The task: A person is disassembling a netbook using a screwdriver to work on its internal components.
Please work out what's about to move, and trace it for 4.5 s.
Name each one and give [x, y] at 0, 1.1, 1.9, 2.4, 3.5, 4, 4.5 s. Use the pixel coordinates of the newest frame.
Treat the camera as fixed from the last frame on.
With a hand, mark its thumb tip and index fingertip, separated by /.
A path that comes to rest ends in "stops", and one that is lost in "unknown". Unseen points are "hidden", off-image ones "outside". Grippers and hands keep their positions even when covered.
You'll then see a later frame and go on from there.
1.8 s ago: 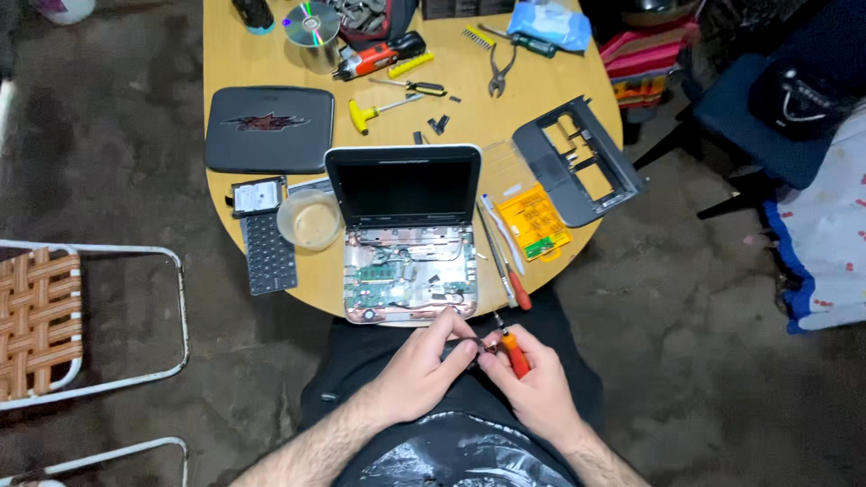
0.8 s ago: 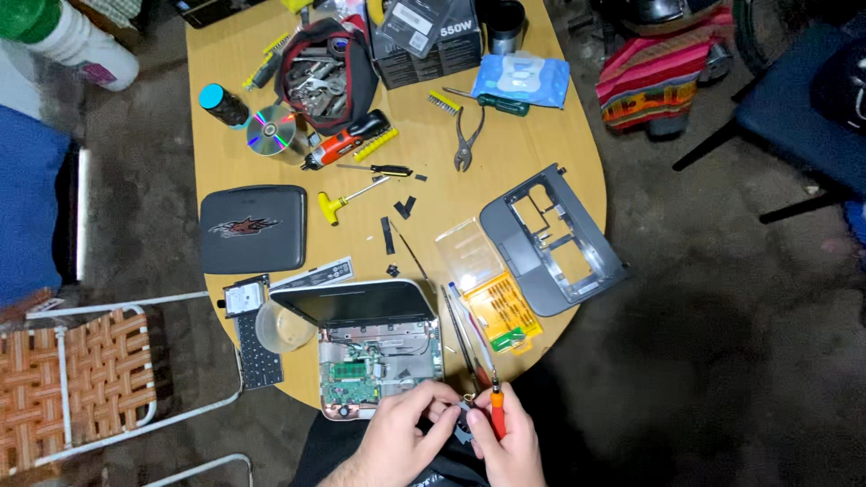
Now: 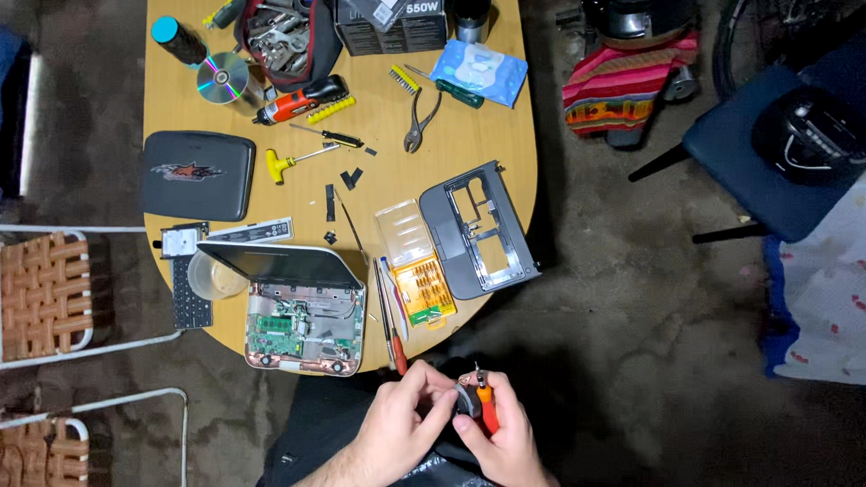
small gray and black cooling fan: [464, 400] [541, 377] [638, 333] [626, 149] [538, 20] [562, 32] outside
orange and red precision screwdriver: [487, 405] [564, 378] [655, 299] [661, 137] hidden hidden hidden
left hand: [453, 395]/[447, 393] [527, 373]/[523, 368] [643, 326]/[631, 328] [648, 140]/[638, 122] outside [561, 7]/[561, 16] outside
right hand: [458, 417]/[469, 380] [538, 391]/[540, 356] [665, 306]/[636, 297] [655, 147]/[644, 148] [554, 9]/[550, 14] outside outside

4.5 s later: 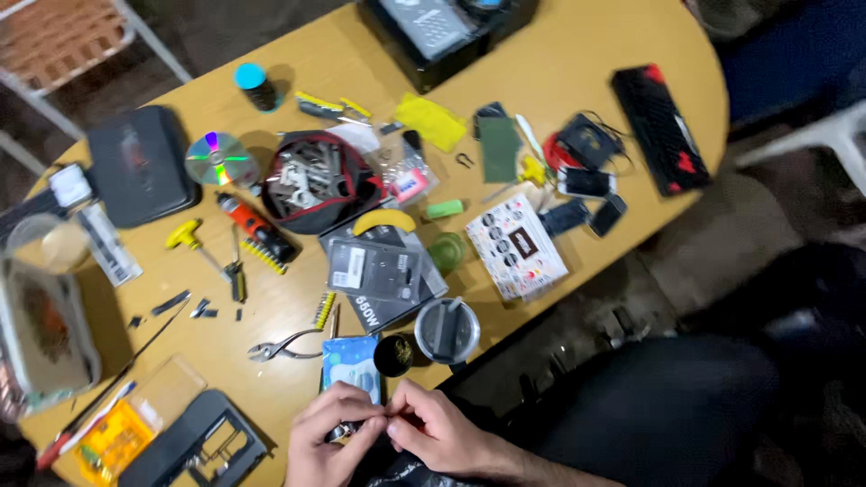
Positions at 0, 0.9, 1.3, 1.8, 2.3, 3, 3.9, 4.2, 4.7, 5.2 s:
small gray and black cooling fan: [345, 429] [474, 396] [434, 422] [367, 404] [286, 391] [151, 307] [95, 297] [81, 309] [64, 311] [34, 291]
orange and red precision screwdriver: hidden hidden hidden hidden hidden [184, 310] [122, 304] [105, 324] [78, 351] [123, 325]
left hand: [387, 418]/[384, 414] [508, 389]/[505, 385] [468, 411]/[459, 417] [397, 397]/[396, 396] [316, 387]/[320, 382] [174, 298]/[177, 295] [123, 289]/[119, 284] [108, 299]/[111, 300] [90, 305]/[89, 309] [62, 283]/[59, 292]
right hand: [385, 422]/[395, 423] [516, 385]/[506, 387] [479, 407]/[479, 422] [419, 398]/[427, 403] [340, 391]/[353, 392] [201, 273]/[203, 288] [148, 271]/[137, 272] [104, 289]/[94, 284] [89, 344]/[120, 311] [122, 327]/[114, 324]

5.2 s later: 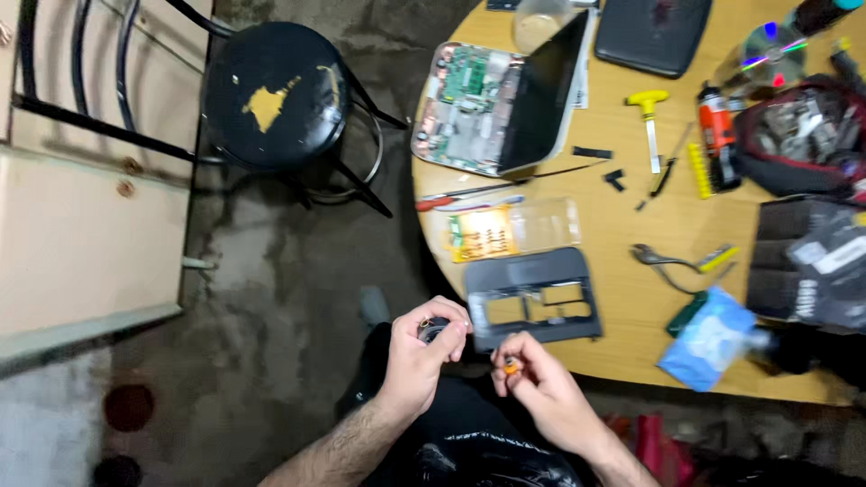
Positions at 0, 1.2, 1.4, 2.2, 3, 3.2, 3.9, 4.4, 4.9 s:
small gray and black cooling fan: [433, 330] [481, 277] [504, 277] [540, 290] [540, 311] [555, 303] [475, 204] [447, 181] [449, 175]
orange and red precision screwdriver: [511, 367] [551, 313] [569, 322] [576, 390] [563, 384] [571, 374] [494, 271] [461, 225] [460, 220]
left hand: [468, 321]/[465, 333] [516, 292]/[514, 294] [538, 298]/[537, 294] [562, 315]/[557, 316] [555, 346]/[554, 341] [567, 336]/[572, 334] [486, 232]/[483, 231] [449, 180]/[467, 187] [453, 187]/[465, 191]
right hand: [508, 369]/[500, 365] [526, 291]/[517, 296] [538, 297]/[538, 300] [577, 337]/[581, 341] [555, 345]/[555, 350] [565, 339]/[564, 343] [494, 240]/[492, 240] [462, 198]/[456, 199] [464, 191]/[461, 191]

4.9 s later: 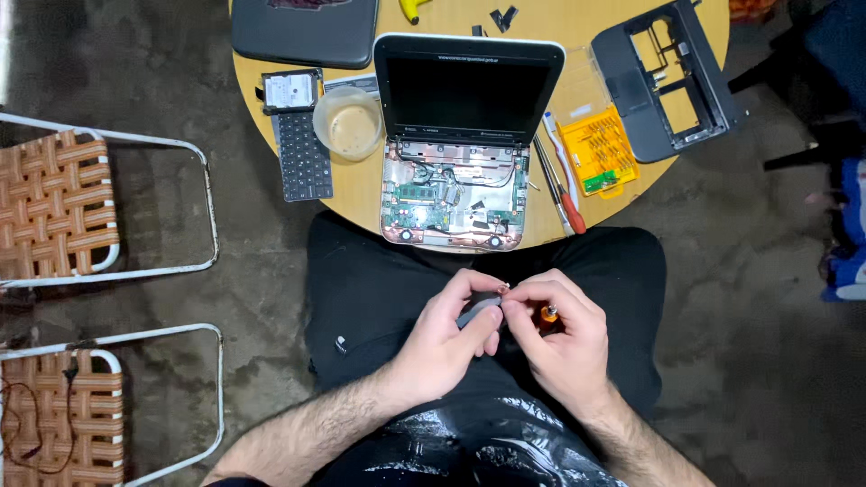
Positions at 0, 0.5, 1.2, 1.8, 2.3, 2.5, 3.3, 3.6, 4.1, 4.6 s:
small gray and black cooling fan: [480, 311] [477, 317] [483, 307] [490, 301] [490, 304] [491, 303] [481, 339] stops
orange and red precision screwdriver: [548, 315] [552, 327] [525, 346] [535, 347] [528, 342] [528, 344] [519, 357] stops
left hand: [497, 311]/[504, 295] [492, 315]/[497, 303] [498, 303]/[505, 290] [504, 300]/[510, 283] [503, 303]/[500, 286] [487, 306]/[504, 296] [487, 324]/[519, 331] [488, 326]/[533, 328] [490, 326]/[524, 334] [489, 327]/[522, 336]
right hand: [509, 300]/[509, 304] [508, 316]/[510, 317] [531, 348]/[526, 338] [528, 348]/[536, 335] [530, 343]/[528, 338] [528, 344]/[522, 335] [518, 360]/[511, 347] stops

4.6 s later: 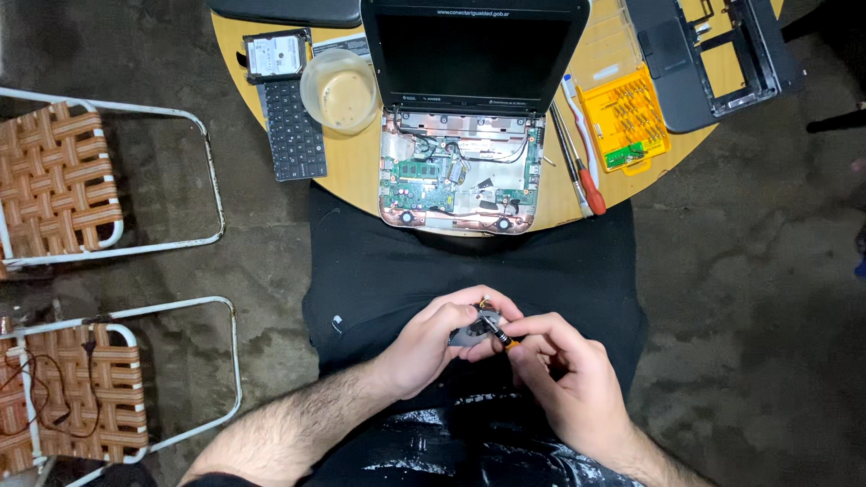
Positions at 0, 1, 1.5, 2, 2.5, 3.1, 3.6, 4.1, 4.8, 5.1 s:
small gray and black cooling fan: [474, 329] [474, 317] [477, 310] [474, 310] [474, 312] [476, 321] [476, 320] [468, 311] stops
orange and red precision screwdriver: [513, 346] [530, 311] [535, 303] [535, 302] [531, 301] [525, 303] [527, 303] [526, 333] [531, 333] [535, 333]
left hand: [479, 316]/[515, 321] [477, 300]/[519, 279] [476, 293]/[517, 269] [477, 292]/[516, 271] [474, 288]/[519, 278] [479, 297]/[497, 315] [480, 295]/[499, 314] [466, 292]/[512, 294] [481, 313]/[494, 311] [485, 306]/[501, 307]
right hand: [514, 348]/[503, 337] [495, 312]/[500, 305] [507, 299]/[504, 298] [499, 303]/[501, 294] [500, 295]/[492, 287] [490, 299]/[487, 294] [494, 300]/[489, 290] [507, 332]/[508, 309] [512, 333]/[517, 321] [522, 330]/[517, 321]

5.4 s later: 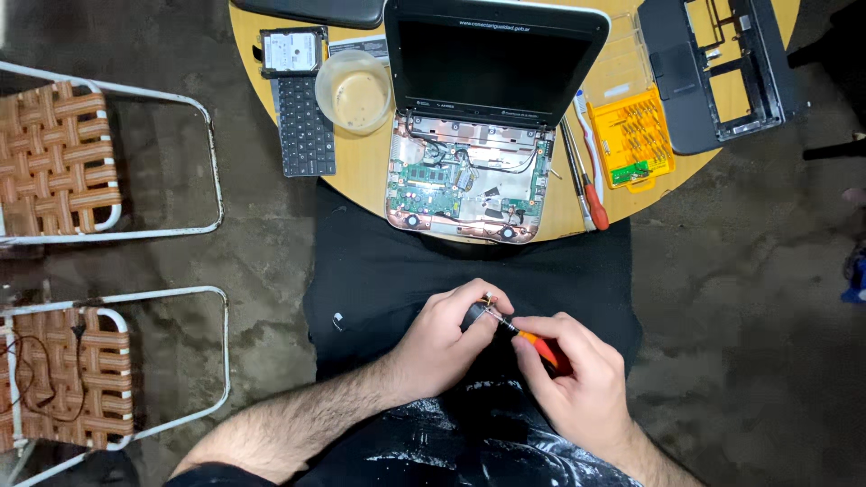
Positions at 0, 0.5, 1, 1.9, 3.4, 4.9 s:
orange and red precision screwdriver: [536, 344] [538, 345] [530, 343] [528, 350] [532, 359] [519, 359]
left hand: [494, 309]/[507, 312] [491, 311]/[508, 313] [501, 314]/[511, 315] [489, 310]/[510, 304] [488, 326]/[501, 320] [488, 318]/[506, 315]
right hand: [517, 340]/[516, 328] [518, 339]/[516, 327] [525, 341]/[512, 331] [516, 347]/[510, 331] [512, 354]/[506, 348] [509, 357]/[500, 345]

